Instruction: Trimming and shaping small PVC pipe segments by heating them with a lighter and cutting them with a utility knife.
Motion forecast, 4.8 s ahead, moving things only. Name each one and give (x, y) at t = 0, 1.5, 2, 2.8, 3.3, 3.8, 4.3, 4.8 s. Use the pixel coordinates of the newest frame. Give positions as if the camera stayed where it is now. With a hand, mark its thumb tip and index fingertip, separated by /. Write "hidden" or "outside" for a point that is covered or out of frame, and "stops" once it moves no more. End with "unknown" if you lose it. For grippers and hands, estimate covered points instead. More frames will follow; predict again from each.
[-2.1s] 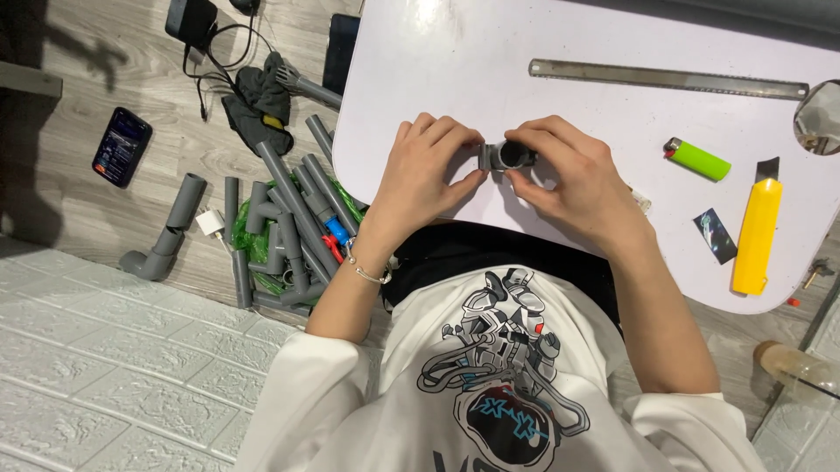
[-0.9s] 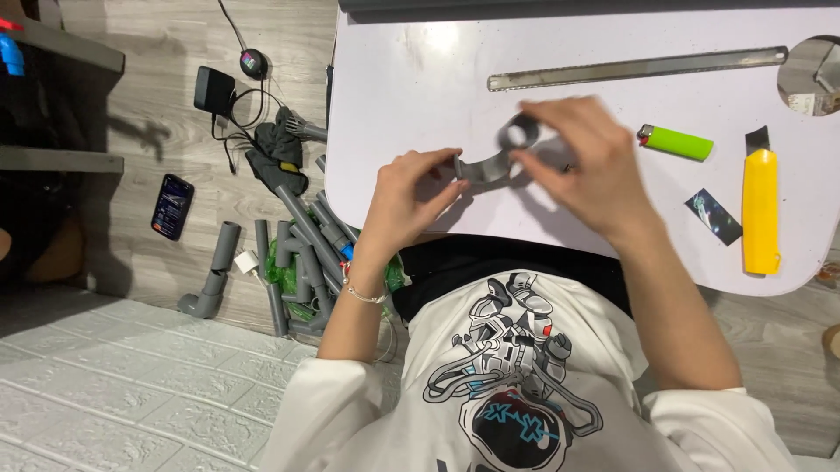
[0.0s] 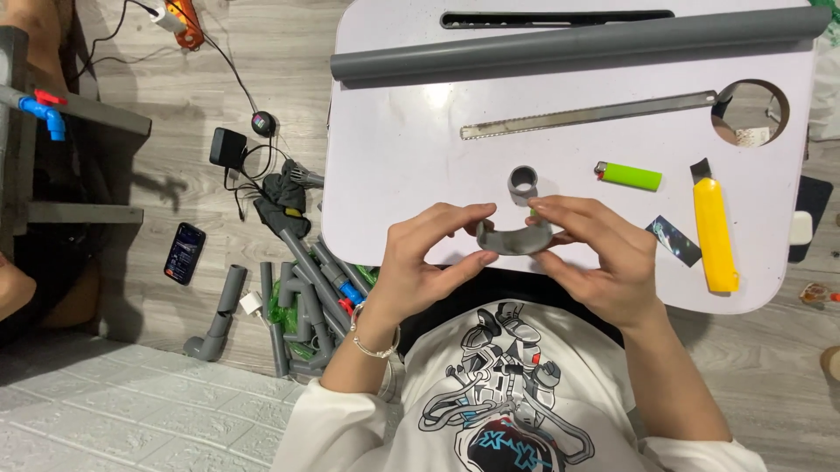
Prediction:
curved gray PVC strip: (513, 240) (458, 205) (452, 190) (485, 210) (505, 242) (498, 258) (518, 263) (515, 269)
left hand: (497, 255)/(494, 209) (477, 234)/(469, 214) (455, 220)/(445, 188) (463, 252)/(471, 247) (499, 253)/(474, 222) (485, 259)/(494, 254) (505, 264)/(507, 253) (503, 276)/(500, 265)
right hand: (529, 243)/(537, 203) (563, 139)/(574, 105) (585, 138)/(577, 116) (493, 217)/(493, 200) (506, 232)/(504, 229) (513, 261)/(512, 241) (532, 254)/(531, 246) (527, 264)/(525, 257)

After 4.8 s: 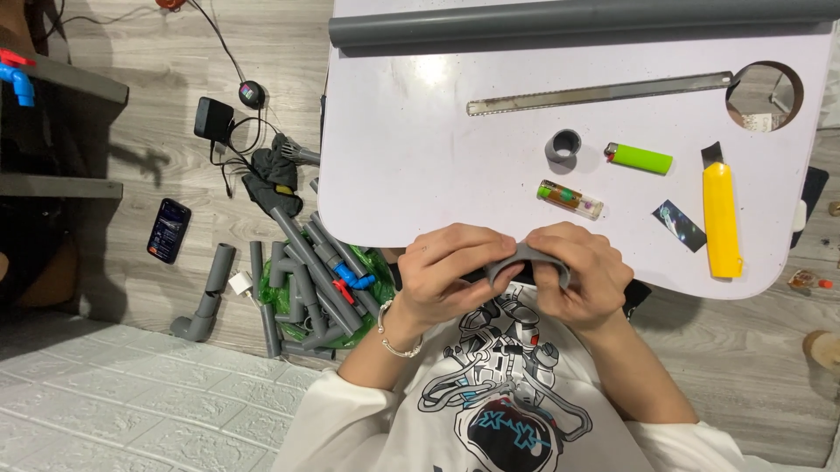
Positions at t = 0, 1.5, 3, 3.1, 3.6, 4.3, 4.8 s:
curved gray PVC strip: (526, 254) (527, 270) (461, 156) (446, 154) (446, 119) (447, 142) (405, 144)
clear patterned lighter: (570, 199) (570, 199) (804, 90) (781, 68) hidden hidden hidden
left hand: (514, 261)/(512, 250) (517, 294)/(519, 255) (451, 140)/(467, 119) (436, 137)/(451, 114) (427, 120)/(447, 75) (442, 168)/(437, 101) (405, 171)/(408, 155)
right hand: (537, 249)/(535, 241) (520, 249)/(514, 250) (785, 104)/(797, 90) (769, 75)/(778, 58) unknown

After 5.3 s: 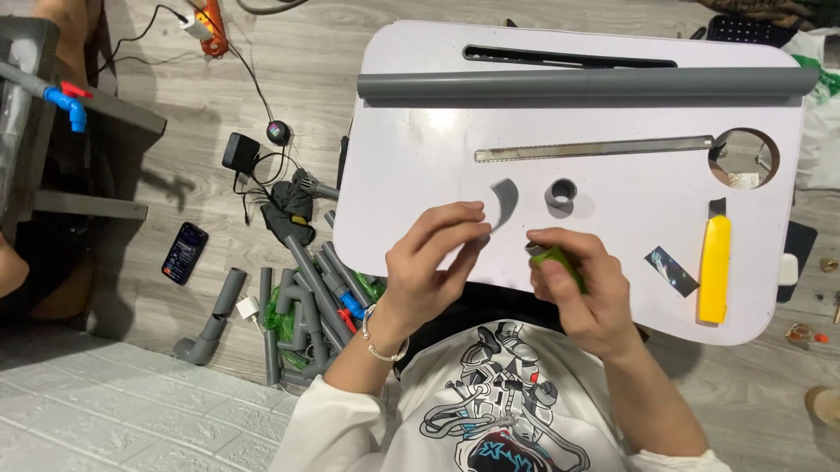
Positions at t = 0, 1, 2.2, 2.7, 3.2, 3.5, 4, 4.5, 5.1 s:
curved gray PVC strip: (504, 203) (523, 258) (520, 265) (518, 265) (550, 246) (532, 255) (538, 217) (551, 226) (569, 238)
green lighter: (556, 265) (584, 278) (584, 276) (586, 285) (611, 259) (607, 271) (578, 274) (599, 266) (610, 277)
left hand: (482, 232)/(486, 225) (498, 251)/(506, 261) (494, 256)/(506, 269) (499, 259)/(503, 267) (522, 262)/(532, 266) (461, 261)/(501, 204) (512, 245)/(517, 199) (536, 271)/(536, 227) (553, 285)/(553, 241)
right hand: (552, 259)/(533, 236) (564, 265)/(577, 248) (571, 265)/(576, 248) (570, 277)/(572, 256) (562, 262)/(578, 220) (551, 282)/(574, 241) (581, 273)/(588, 233) (579, 250)/(583, 237) (592, 255)/(609, 247)

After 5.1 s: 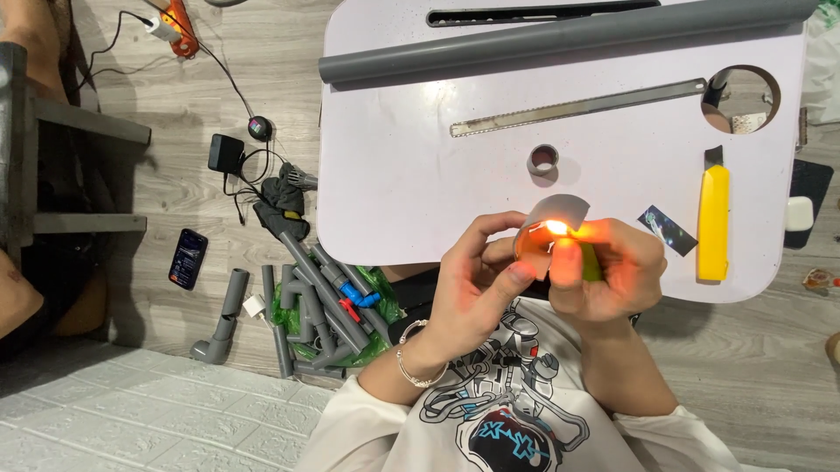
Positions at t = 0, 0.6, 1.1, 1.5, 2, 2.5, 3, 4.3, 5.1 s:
right hand: (568, 233)/(586, 222) (549, 229)/(575, 231) (546, 233)/(567, 237) (544, 233)/(564, 237) (542, 233)/(558, 235) (548, 227)/(567, 237) (541, 229)/(559, 236) (541, 232)/(558, 231) (561, 248)/(603, 242)

